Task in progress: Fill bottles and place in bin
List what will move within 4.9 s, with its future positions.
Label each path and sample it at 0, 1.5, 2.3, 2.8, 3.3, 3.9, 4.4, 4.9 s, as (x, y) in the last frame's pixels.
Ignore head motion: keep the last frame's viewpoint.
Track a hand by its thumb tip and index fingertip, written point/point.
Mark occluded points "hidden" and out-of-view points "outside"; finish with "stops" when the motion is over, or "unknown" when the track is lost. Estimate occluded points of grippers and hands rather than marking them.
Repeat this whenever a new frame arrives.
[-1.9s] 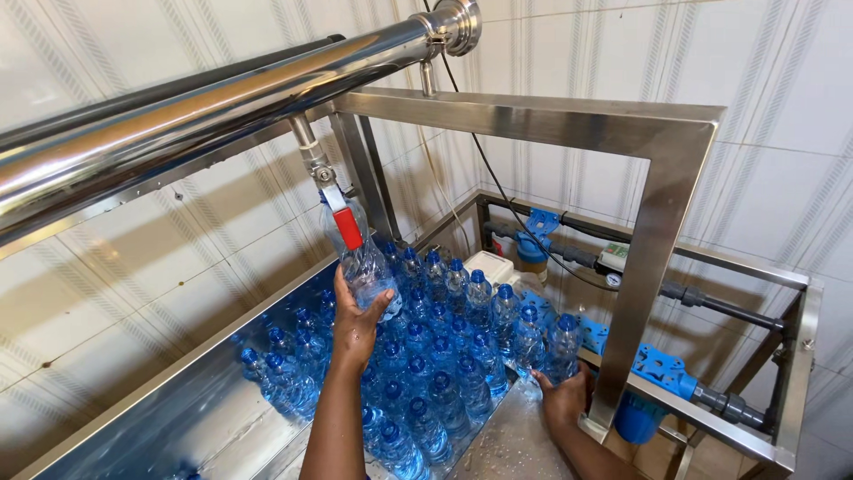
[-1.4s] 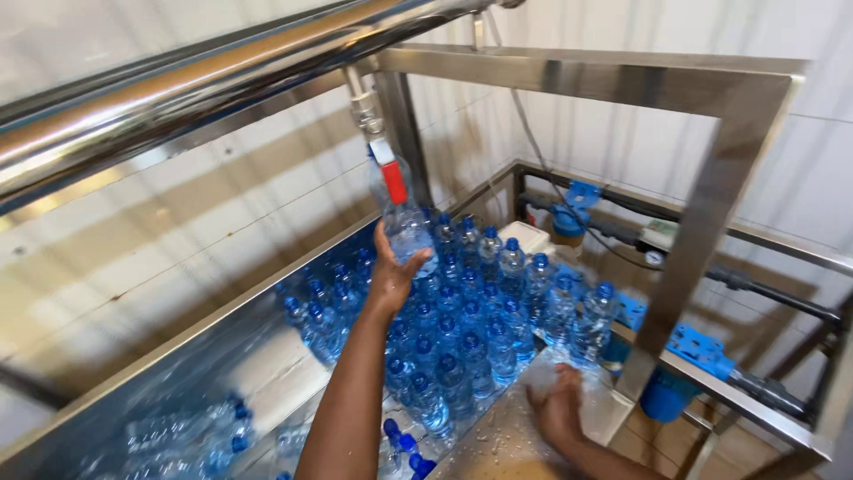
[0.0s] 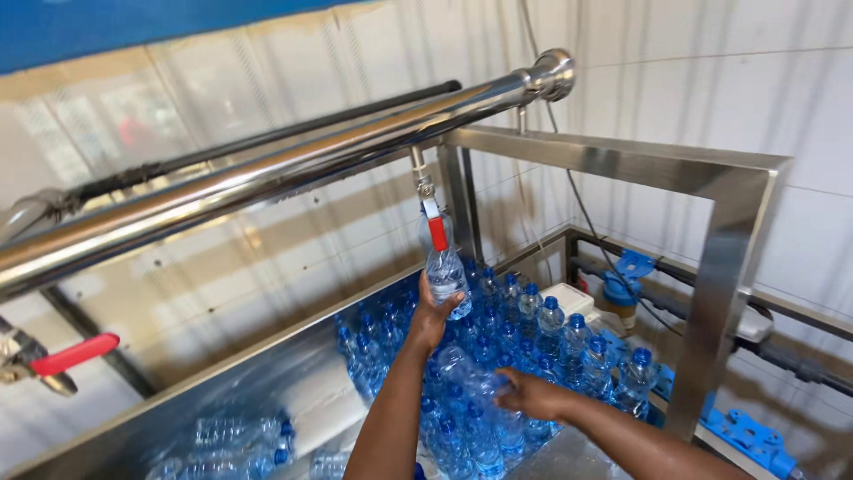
clear plastic bottle with blue neck: (444, 271) (443, 267) (440, 284) (484, 376) (579, 409) stops
clear plastic bottle with blue neck: (473, 380) (483, 265) (486, 246) (447, 266) (441, 272) (440, 280) (443, 273) (444, 270)
clear plastic bottle with blue neck: hidden hidden hidden hidden hidden (355, 461) (355, 461) (349, 429)
left hand: (468, 289)/(434, 263) (470, 299)/(438, 269) (457, 298)/(422, 285) (503, 414)/(457, 385) (595, 441)/(559, 408) (517, 469)/(515, 473) (360, 470)/(362, 446) (358, 438)/(356, 414)
right hand: (495, 402)/(491, 373) (476, 318)/(502, 275) (503, 289)/(512, 245) (445, 302)/(446, 255) (438, 302)/(441, 267) (429, 306)/(440, 268) (426, 297)/(445, 267) (428, 296)/(454, 260)

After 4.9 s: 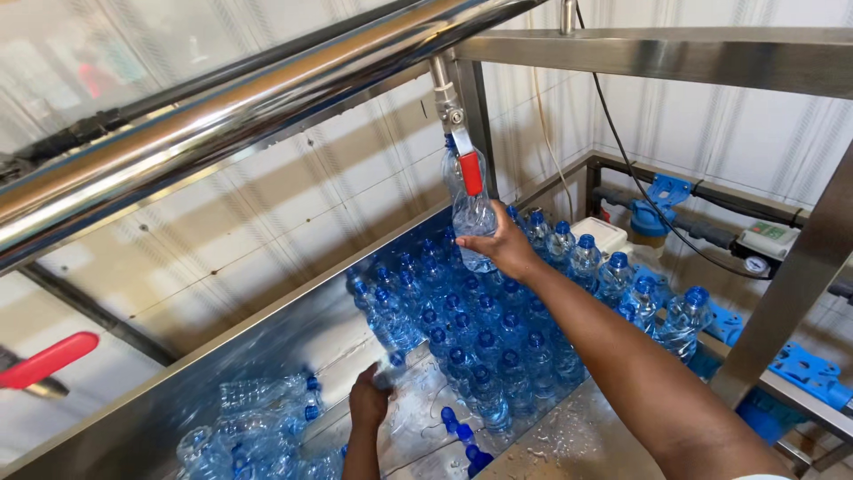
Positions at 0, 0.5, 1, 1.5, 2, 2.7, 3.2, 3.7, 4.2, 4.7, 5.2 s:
clear plastic bottle with blue neck: (472, 211) (472, 229) (477, 228) (477, 225) (475, 225) (471, 215) (528, 264) (658, 394) (669, 368) (682, 375) (682, 375)
clear plastic bottle with blue neck: (380, 380) (379, 368) (383, 371) (394, 358) (403, 288) (429, 239) (449, 217) (472, 211) stops
left hand: (388, 385)/(382, 361) (357, 343)/(363, 333) (394, 343)/(379, 339) (412, 344)/(385, 326) (434, 305)/(389, 280) (453, 262)/(415, 241) (473, 242)/(439, 217) (503, 226)/(469, 205) (503, 230)/(464, 205) (506, 223)/(468, 206) (406, 418)/(398, 378)
right hand: (457, 241)/(480, 198) (455, 247)/(473, 203) (457, 247)/(468, 207) (458, 247)/(470, 207) (458, 247)/(471, 206) (458, 239)/(473, 199) (505, 296)/(546, 249) (620, 402)/(675, 382) (634, 378)/(689, 368) (522, 295)/(545, 252) (465, 249)/(493, 200)

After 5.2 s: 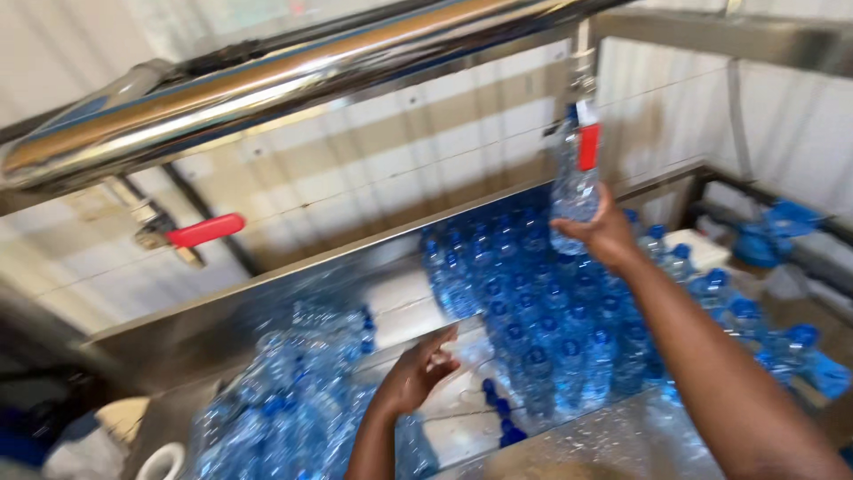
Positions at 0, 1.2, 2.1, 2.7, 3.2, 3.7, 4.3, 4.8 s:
clear plastic bottle with blue neck: (574, 187) (571, 191) (578, 191) (574, 189) (574, 194) (625, 288) (772, 445) (765, 443)
clear plastic bottle with blue neck: hidden (432, 422) (427, 352) (489, 237) (509, 201) (564, 184) (568, 190) (568, 193)
left hand: (457, 362)/(455, 328) (405, 424)/(411, 384) (431, 372)/(426, 358) (505, 275)/(471, 245) (517, 235)/(491, 202) (575, 209)/(552, 176) (595, 219)/(557, 185) (588, 218)/(557, 186)
right hand: (547, 223)/(586, 183) (550, 227)/(586, 185) (551, 224)/(584, 185) (546, 222)/(578, 180) (546, 230)/(583, 191) (588, 336)/(636, 294) (714, 443)/(801, 459) (704, 455)/outside

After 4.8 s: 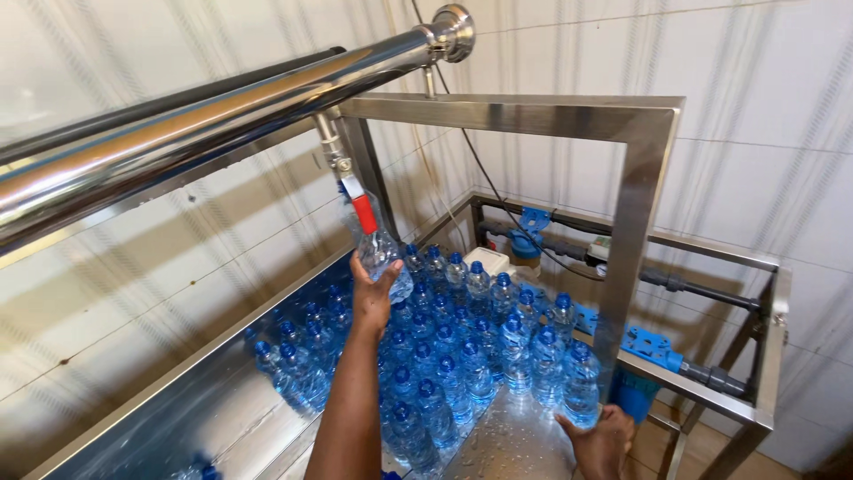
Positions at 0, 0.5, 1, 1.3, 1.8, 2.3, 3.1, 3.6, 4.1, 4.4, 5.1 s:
clear plastic bottle with blue neck: (377, 247) (385, 248) (382, 243) (384, 245) (380, 240) (379, 247) (374, 251) (376, 247) (387, 249) (426, 304) (507, 381)
clear plastic bottle with blue neck: hidden hidden outside outside outside (326, 454) (325, 349) (337, 279) (337, 261) (358, 249) (375, 249)
left hand: (399, 263)/(367, 243) (390, 272)/(368, 253) outside outside outside outside/(321, 457) (348, 382)/(312, 360) (359, 310)/(322, 286) (356, 292)/(320, 268) (374, 277)/(343, 250) (396, 263)/(364, 244)
right hand: (555, 417)/(602, 409) (384, 289)/(408, 244) (375, 291)/(390, 242) (376, 291)/(391, 244) (373, 286)/(392, 238) (369, 288)/(395, 238) (365, 287)/(383, 242) (366, 282)/(383, 245) (381, 289)/(401, 251) (420, 355)/(441, 312) (488, 407)/(523, 377)

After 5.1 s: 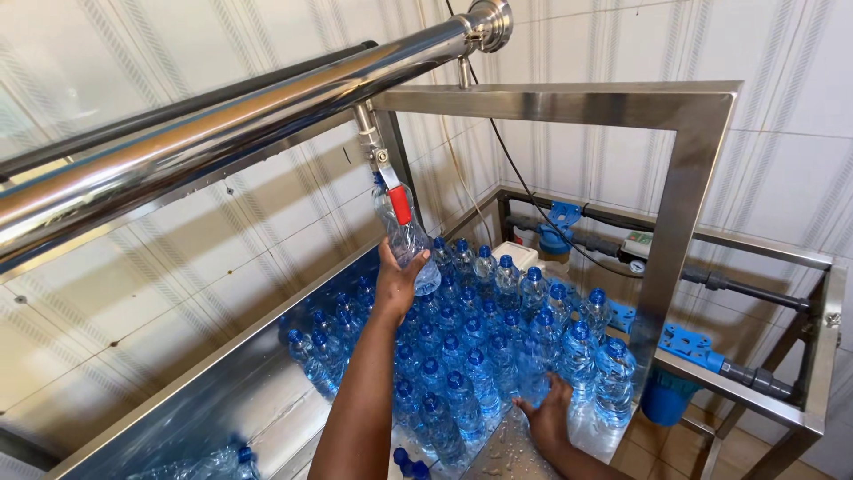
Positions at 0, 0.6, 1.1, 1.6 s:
left hand: (425, 250)/(393, 233) (426, 249)/(395, 235) (353, 377)/(360, 356) outside
right hand: (514, 398)/(550, 370) (444, 334)/(457, 318) (396, 271)/(421, 220) (403, 274)/(423, 223)

